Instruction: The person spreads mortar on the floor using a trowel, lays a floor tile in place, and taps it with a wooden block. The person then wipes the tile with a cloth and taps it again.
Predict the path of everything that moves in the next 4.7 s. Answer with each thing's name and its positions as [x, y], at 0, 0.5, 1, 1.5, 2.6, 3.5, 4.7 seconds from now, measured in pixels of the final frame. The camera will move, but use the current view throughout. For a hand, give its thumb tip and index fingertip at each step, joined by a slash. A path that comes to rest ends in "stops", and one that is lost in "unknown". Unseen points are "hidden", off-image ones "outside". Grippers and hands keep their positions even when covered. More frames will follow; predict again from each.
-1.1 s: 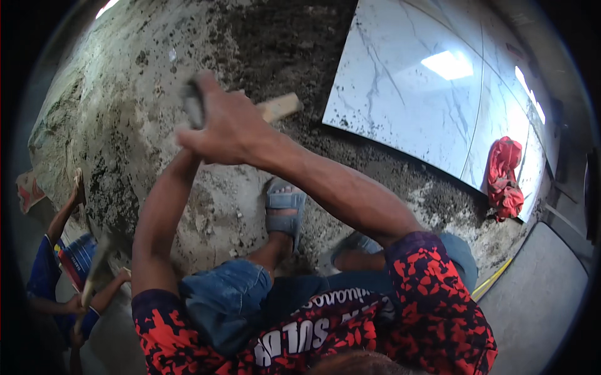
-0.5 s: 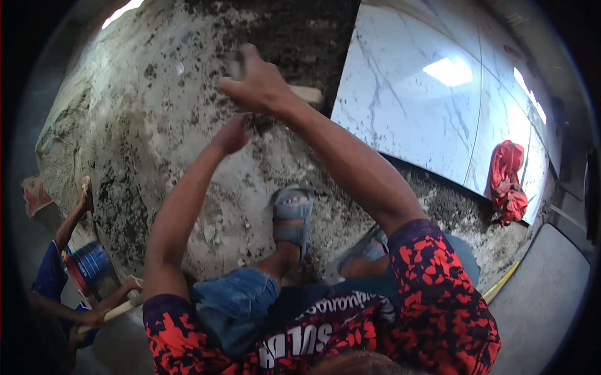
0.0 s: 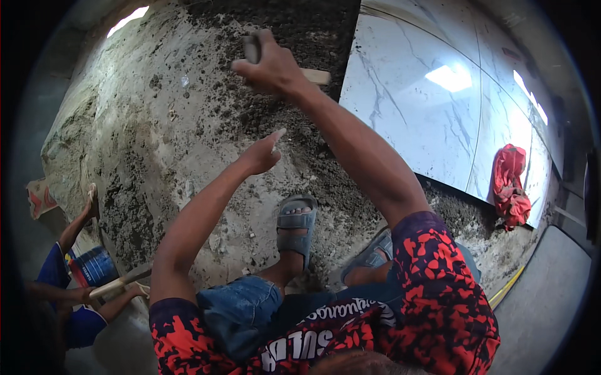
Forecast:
hammer with wooden handle: [280, 67] [295, 59] [296, 57] [287, 76] [254, 114] [426, 207] [522, 122]
left hand: [275, 154]/[280, 131] [279, 160]/[285, 138] [283, 173]/[288, 151] [290, 175]/[299, 155] [320, 196]/[329, 181] [384, 120]/[388, 103] [422, 91]/[423, 58]
right hand: [240, 67]/[259, 45] [249, 66]/[266, 38] [246, 63]/[259, 40] [241, 76]/[256, 55] [220, 110]/[237, 85] [434, 211]/[427, 180] [537, 119]/[537, 107]

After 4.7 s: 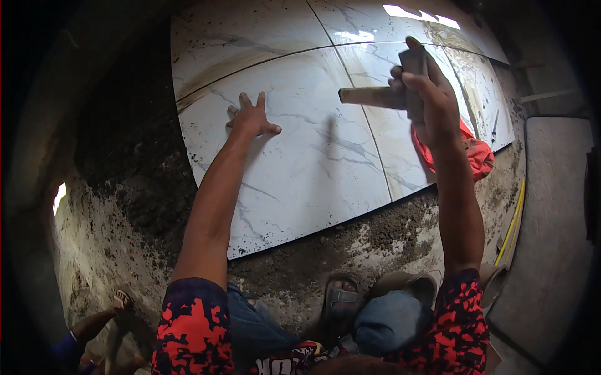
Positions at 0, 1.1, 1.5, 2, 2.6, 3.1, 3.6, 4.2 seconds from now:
hammer with wooden handle: [394, 95] [286, 33] [296, 34] [288, 39] [374, 115] [381, 118] [367, 112] [379, 168]
left hand: [279, 129]/[261, 91] [279, 129]/[262, 93] [280, 130]/[262, 93] [280, 129]/[262, 91] [279, 123]/[260, 91] [342, 79]/[339, 63] [244, 128]/[229, 106] [247, 178]/[241, 143]
right hand: [413, 74]/[410, 45] outside outside outside [382, 91]/[377, 69] [394, 105]/[392, 73] [372, 82]/[365, 64] [375, 124]/[374, 92]

